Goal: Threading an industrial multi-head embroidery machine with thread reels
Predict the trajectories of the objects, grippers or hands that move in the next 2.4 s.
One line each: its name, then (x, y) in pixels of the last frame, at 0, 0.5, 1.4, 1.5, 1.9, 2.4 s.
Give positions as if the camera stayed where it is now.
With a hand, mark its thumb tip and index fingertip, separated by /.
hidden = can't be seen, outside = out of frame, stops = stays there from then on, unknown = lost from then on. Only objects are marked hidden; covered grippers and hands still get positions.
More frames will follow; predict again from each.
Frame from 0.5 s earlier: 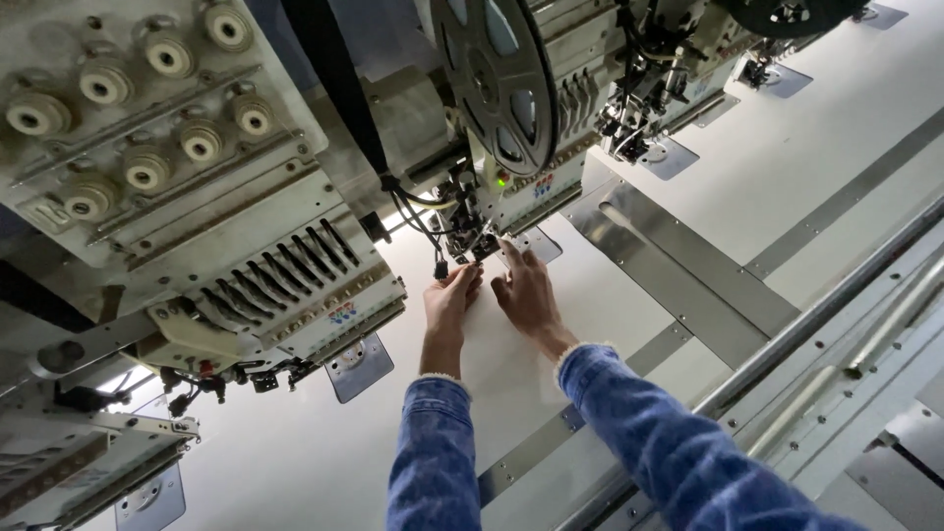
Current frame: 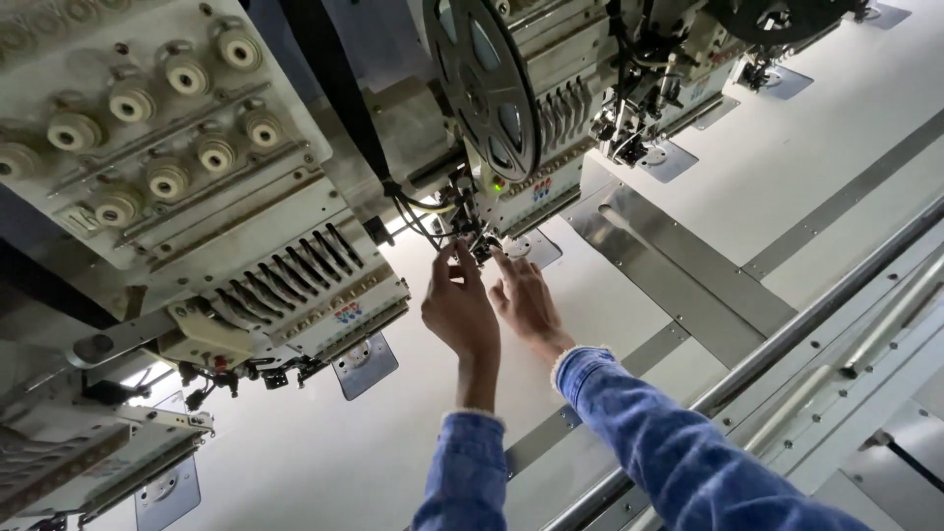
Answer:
left hand: (462, 252)/(456, 248) (449, 242)/(450, 248) (649, 188)/(646, 149) (642, 186)/(641, 138) (627, 167)/(639, 111) (624, 168)/(636, 108)
right hand: (501, 286)/(494, 251) (498, 288)/(495, 256) (665, 125)/(656, 116) (661, 123)/(652, 114) (650, 164)/(645, 157) (637, 194)/(645, 170)

